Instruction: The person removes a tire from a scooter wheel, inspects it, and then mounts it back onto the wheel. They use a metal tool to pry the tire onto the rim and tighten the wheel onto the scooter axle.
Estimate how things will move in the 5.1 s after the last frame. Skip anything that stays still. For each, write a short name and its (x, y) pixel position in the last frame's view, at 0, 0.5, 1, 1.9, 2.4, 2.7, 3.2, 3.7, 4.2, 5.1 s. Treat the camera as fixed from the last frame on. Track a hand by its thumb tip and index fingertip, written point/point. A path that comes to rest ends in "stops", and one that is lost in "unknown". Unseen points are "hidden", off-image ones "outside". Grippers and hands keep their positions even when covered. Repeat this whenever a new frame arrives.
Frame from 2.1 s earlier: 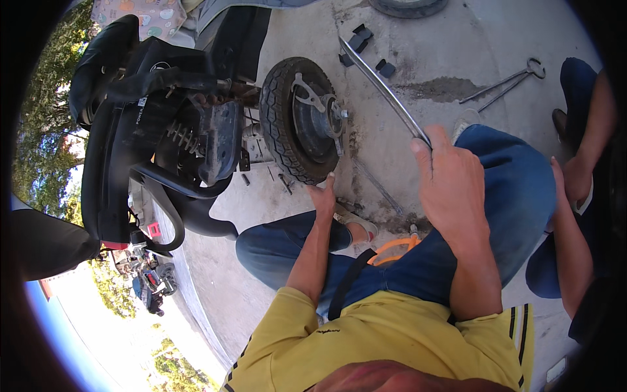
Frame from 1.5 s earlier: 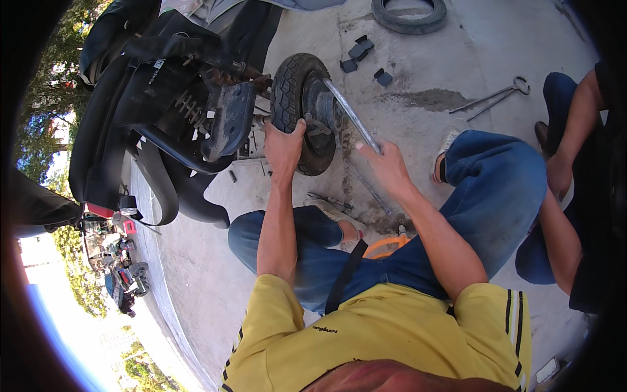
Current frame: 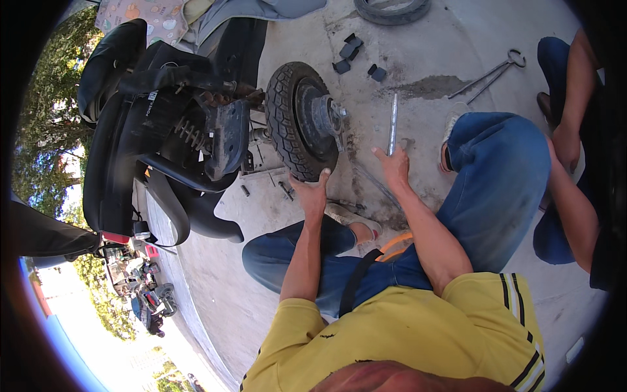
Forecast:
silver metal tire lever: (393, 127) (377, 135) (372, 133) (390, 158) stops
scooter wheel with black tire: (304, 122) (305, 121) (304, 120) (299, 125) (296, 127) (295, 130) (298, 130) (301, 114) (300, 119) (290, 116)
left hand: (325, 169)/(288, 170) (309, 149)/(279, 149) (308, 149)/(277, 150) (311, 152)/(282, 155) (308, 149)/(278, 151) (305, 151)/(276, 149) (311, 160)/(282, 160) (306, 149)/(262, 146) (306, 145)/(269, 149) (317, 140)/(282, 140)
right hand: (372, 150)/(386, 154) (362, 155)/(376, 164) (360, 154)/(373, 163) (338, 164)/(315, 164) (338, 161)/(316, 162) (331, 165)/(314, 166) (344, 162)/(331, 172) (350, 166)/(343, 175) (372, 158)/(366, 162) (268, 99)/(269, 88)

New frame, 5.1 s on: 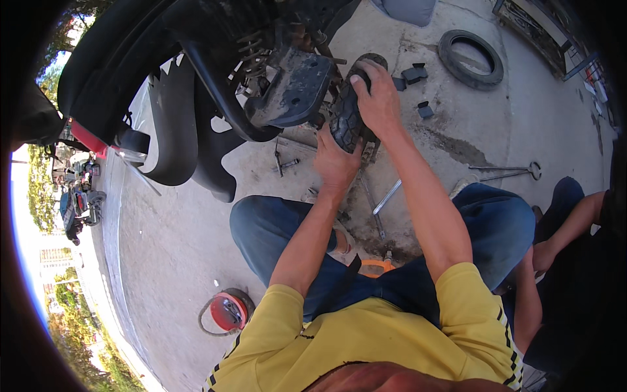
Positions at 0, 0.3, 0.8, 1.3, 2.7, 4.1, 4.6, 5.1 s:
scooter wheel with black tire: (357, 106) (365, 110) (365, 115) (371, 117) (369, 122) (369, 121) (360, 116) (360, 116)
left hand: (360, 140)/(327, 121) (354, 154)/(330, 137) (341, 145)/(337, 136) (336, 150)/(345, 152) (343, 154)/(350, 150) (343, 141)/(350, 142) (346, 164)/(351, 166) (301, 202)/(331, 192)
right hand: (355, 78)/(359, 67) (288, 266)/(323, 262) (217, 354)/(209, 333) (230, 287)/(236, 291) (367, 119)/(385, 105) (362, 128)/(374, 116) (371, 173)/(386, 152) (343, 205)/(351, 190)

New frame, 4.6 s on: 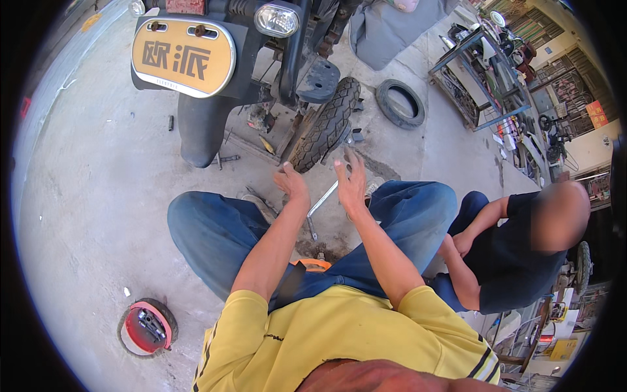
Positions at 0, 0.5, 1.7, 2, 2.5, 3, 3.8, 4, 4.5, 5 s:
left hand: (290, 163)/(290, 167) (266, 182)/(284, 181) (333, 154)/(348, 164) (331, 168)/(348, 178) (321, 209)/(326, 230) (295, 188)/(291, 192) (342, 170)/(334, 172) (391, 149)/(385, 150) (447, 105)/(445, 104) (502, 165)/(498, 166)
right hand: (333, 162)/(343, 150) (295, 195)/(297, 184) (329, 171)/(335, 180) (331, 189)/(337, 198) (328, 225)/(326, 220) (411, 351)/(404, 347) (465, 360)/(460, 357) (480, 361)/(483, 355) (505, 345)/(497, 345) (496, 357)/(487, 360)

